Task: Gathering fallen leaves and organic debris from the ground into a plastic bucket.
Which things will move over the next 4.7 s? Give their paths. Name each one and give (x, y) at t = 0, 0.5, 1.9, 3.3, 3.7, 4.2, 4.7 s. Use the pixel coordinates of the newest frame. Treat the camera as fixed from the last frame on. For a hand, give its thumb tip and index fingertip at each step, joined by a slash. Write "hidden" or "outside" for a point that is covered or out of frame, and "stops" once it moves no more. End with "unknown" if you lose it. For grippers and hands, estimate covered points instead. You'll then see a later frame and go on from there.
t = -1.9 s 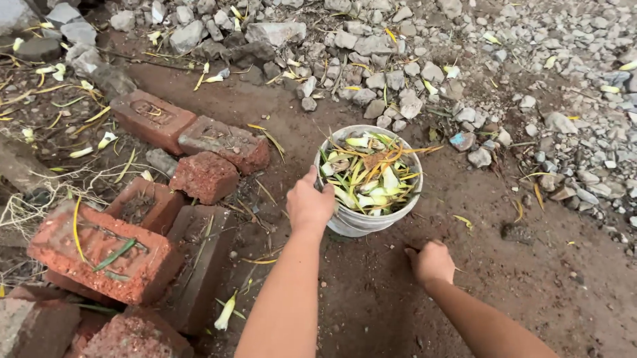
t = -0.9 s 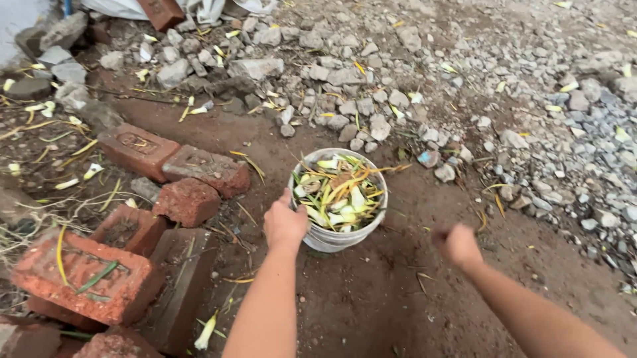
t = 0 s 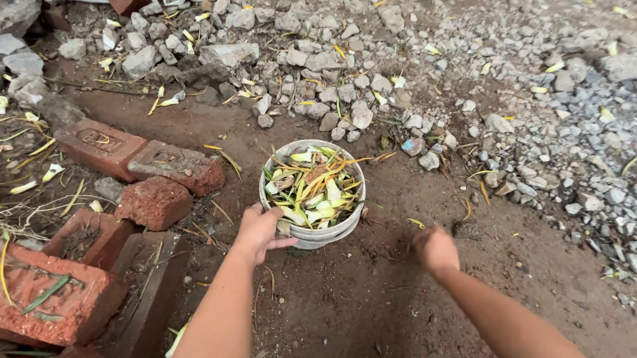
white plastic bucket: (313, 195) (357, 160) (391, 157) (286, 198) (289, 200) (293, 202) (297, 204)
left hand: (280, 210)/(283, 205) (330, 191)/(326, 179) (358, 172)/(329, 170) (270, 227)/(259, 221) unknown
right hand: (419, 240)/(416, 241) (430, 236)/(432, 238) (491, 202)/(491, 200) (306, 203)/(300, 186) (305, 199)/(311, 186) unknown

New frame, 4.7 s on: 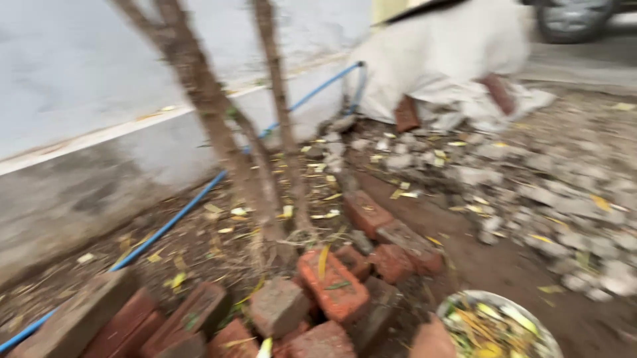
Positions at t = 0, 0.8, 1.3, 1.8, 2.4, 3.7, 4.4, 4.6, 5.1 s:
white plastic bucket: (495, 330) (507, 347) (506, 350) (512, 342) (523, 346) (572, 352) outside outside outside
left hand: (416, 339)/(407, 320) (449, 336)/(440, 301) (450, 339)/(438, 303) (450, 338)/(439, 296) (462, 322)/(451, 293) (495, 319)/(487, 297) outside outside outside
right hand: (518, 338)/(515, 339) outside outside (572, 351)/(569, 356) (587, 357)/outside outside outside outside outside

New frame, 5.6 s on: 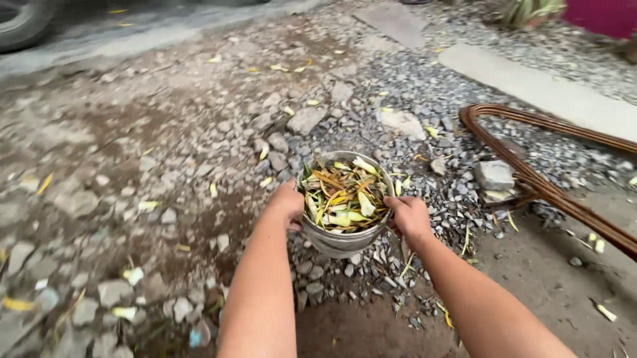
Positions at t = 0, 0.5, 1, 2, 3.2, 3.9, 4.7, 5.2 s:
white plastic bucket: (344, 204) (346, 176) (361, 132) (357, 138) (387, 136) stops
left hand: (298, 203)/(293, 177) (305, 171)/(301, 156) (335, 131)/(326, 121) (335, 135)/(325, 126) (359, 171)/(353, 158) (350, 185)/(347, 169) (320, 192)/(315, 179) (313, 198)/(304, 197)
right hand: (388, 199)/(385, 207) (387, 168)/(383, 175) (390, 123)/(389, 131) (381, 133)/(379, 134) (426, 171)/(423, 168) (434, 190)/(429, 189) (373, 186)/(362, 177) (351, 180)/(347, 176)

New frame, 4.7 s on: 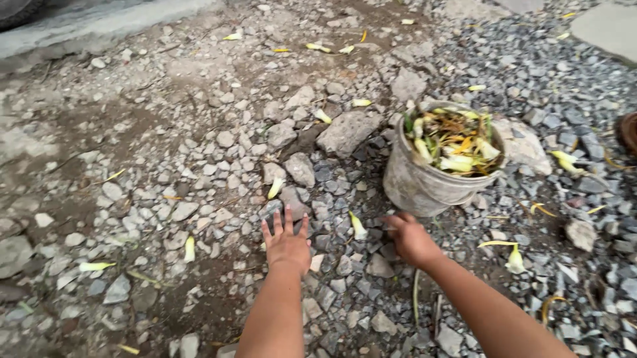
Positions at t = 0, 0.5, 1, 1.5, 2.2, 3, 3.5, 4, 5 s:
pale yellow trumpet flower: (357, 226) (355, 214) (359, 162) (407, 115) hidden hidden hidden hidden hidden
pale yellow trumpet flower: hidden hidden (350, 174) (356, 199) (356, 199) hidden hidden hidden hidden
pale yellow trumpet flower: (276, 186) (276, 186) (276, 186) (276, 186) (276, 186) (267, 189) (271, 201) (275, 215) hidden
left hand: (307, 241)/(305, 216) (297, 246)/(287, 239) (339, 162)/(344, 156) (355, 172)/(340, 148) (271, 207)/(261, 184) (185, 245)/(171, 243) (170, 287)/(155, 247) (94, 315)/(74, 276) (82, 307)/(72, 284)
right hand: (397, 236)/(382, 220) (360, 228)/(355, 218) (364, 173)/(367, 171) (398, 133)/(402, 126) (321, 167)/(312, 150) (286, 196)/(287, 192) (365, 222)/(364, 222) (286, 220)/(292, 208) (201, 285)/(188, 285)

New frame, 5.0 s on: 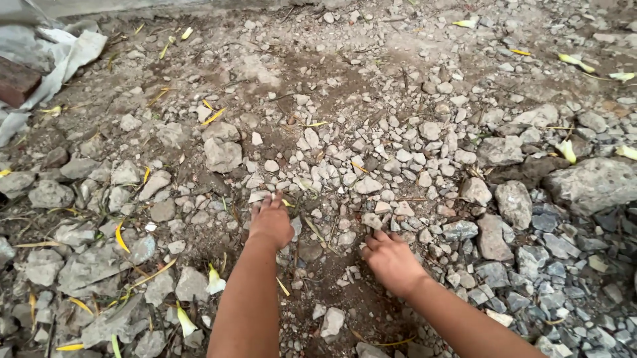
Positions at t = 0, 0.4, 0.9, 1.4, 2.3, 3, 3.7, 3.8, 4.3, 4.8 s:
white plastic bucket: outside outside outside outside (589, 127) (441, 81) (449, 57) (460, 41) (493, 8) (506, 3)
pale yellow trumpet flower: (382, 231) (382, 236) (488, 181) outside hidden hidden hidden hidden hidden hidden
pale yellow trumpet flower: (286, 203) (300, 197) (467, 185) outside hidden hidden hidden hidden hidden hidden
left hand: (284, 226)/(280, 203) (297, 220)/(292, 202) (463, 188)/(474, 170) outside/(621, 164) (547, 120)/(515, 112) (404, 95)/(378, 84) (421, 77)/(388, 60) (433, 56)/(407, 46) (473, 15)/(434, 3) (531, 17)/outside
right hand: (385, 259)/(370, 253) (394, 245)/(385, 228) (492, 192)/(484, 168) outside (594, 117)/(586, 91) (439, 121)/(435, 106) (455, 104)/(452, 91) (466, 80)/(461, 67) (503, 43)/(501, 33) (531, 31)/(533, 6)

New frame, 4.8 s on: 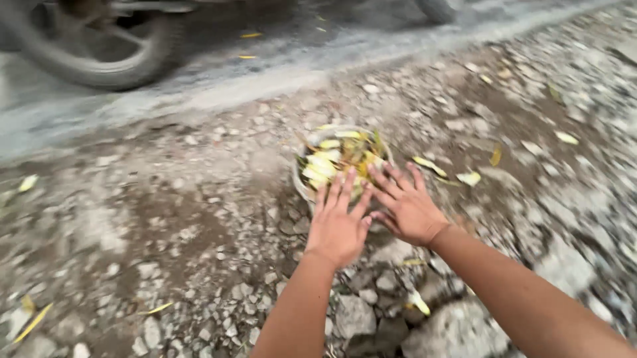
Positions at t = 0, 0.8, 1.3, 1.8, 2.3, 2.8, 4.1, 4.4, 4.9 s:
white plastic bucket: (343, 169) (343, 169) (343, 169) (344, 181) (391, 186) (376, 113) (434, 122) (427, 97) (426, 94)
pale yellow trumpet flower: (481, 300) (497, 301) (456, 180) (388, 173) hidden hidden hidden hidden hidden
left hand: (363, 213)/(365, 181) (429, 318)/(425, 321) (389, 192)/(388, 185) (355, 212)/(359, 208) (404, 218)/(405, 219) (390, 148)/(394, 143) (420, 148)/(425, 151) (418, 116)/(426, 119) (407, 113)/(426, 109)
right hand: (373, 217)/(371, 187) (496, 302)/(494, 295) (457, 189)/(460, 187) (389, 216)/(373, 200) (434, 215)/(428, 209) (426, 134)/(417, 127) (453, 146)/(452, 147) (451, 109)/(450, 109) (451, 109)/(440, 102)

